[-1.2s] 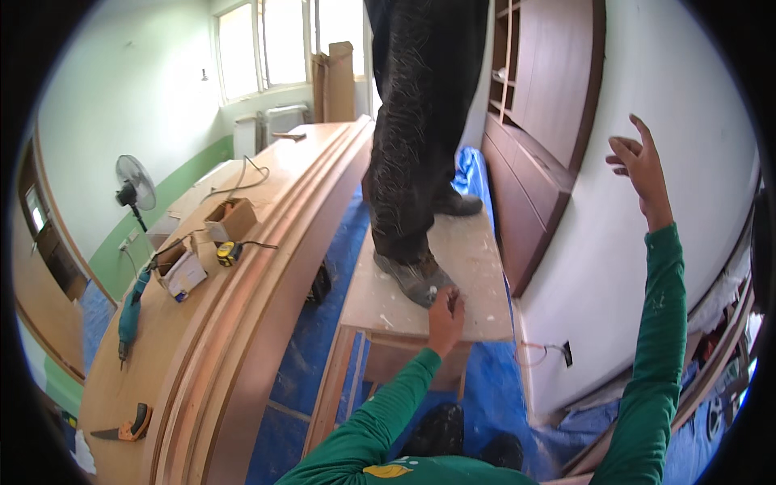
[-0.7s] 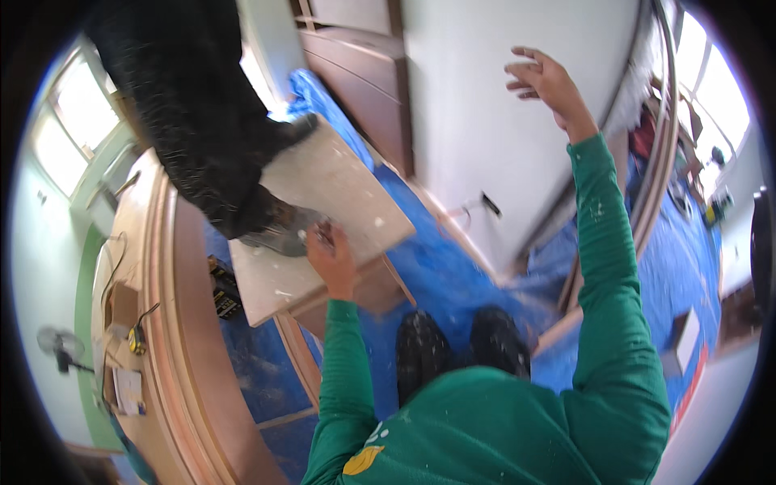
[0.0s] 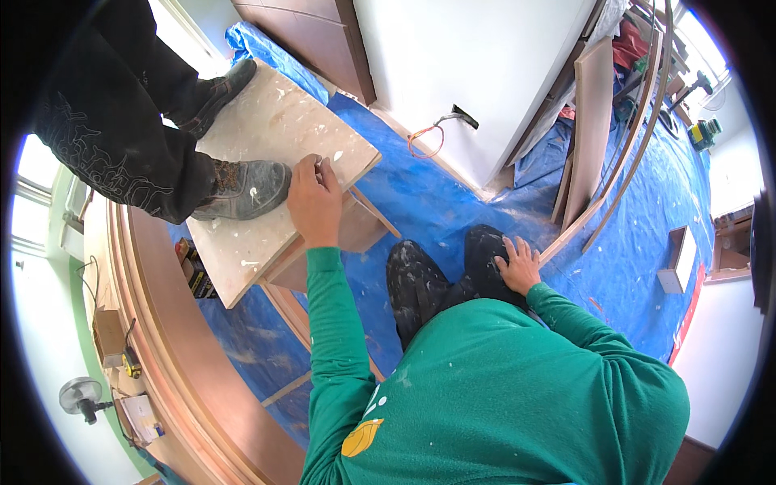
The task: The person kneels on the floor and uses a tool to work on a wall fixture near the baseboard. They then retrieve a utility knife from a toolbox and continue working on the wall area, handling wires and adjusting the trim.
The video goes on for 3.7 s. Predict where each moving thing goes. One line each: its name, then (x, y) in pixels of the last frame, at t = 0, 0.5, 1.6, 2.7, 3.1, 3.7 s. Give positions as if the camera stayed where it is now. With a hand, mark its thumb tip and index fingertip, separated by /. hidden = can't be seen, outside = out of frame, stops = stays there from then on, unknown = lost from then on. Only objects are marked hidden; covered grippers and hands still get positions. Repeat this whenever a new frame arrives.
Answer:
small bunch of dark screws: (320, 172) (320, 170) (309, 161) (309, 164) (309, 166) (315, 169)
left hand: (326, 162)/(319, 160) (327, 163)/(318, 159) (320, 154)/(307, 148) (318, 158)/(304, 154) (322, 160)/(308, 157) (322, 161)/(310, 160)
right hand: (499, 260)/(508, 239) (525, 286)/(534, 266) (537, 341)/(553, 329) (599, 238)/(605, 221) (576, 29)/(598, 12) unknown

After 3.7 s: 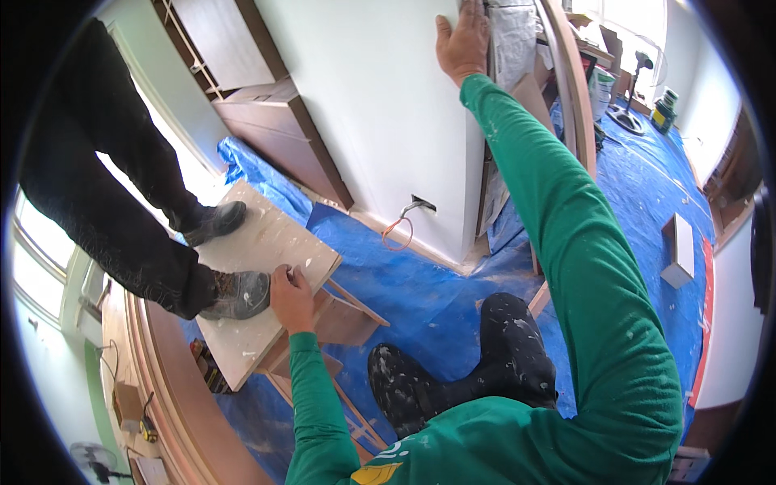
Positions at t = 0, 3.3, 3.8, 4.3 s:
left hand: (297, 269)/(288, 268) outside outside outside

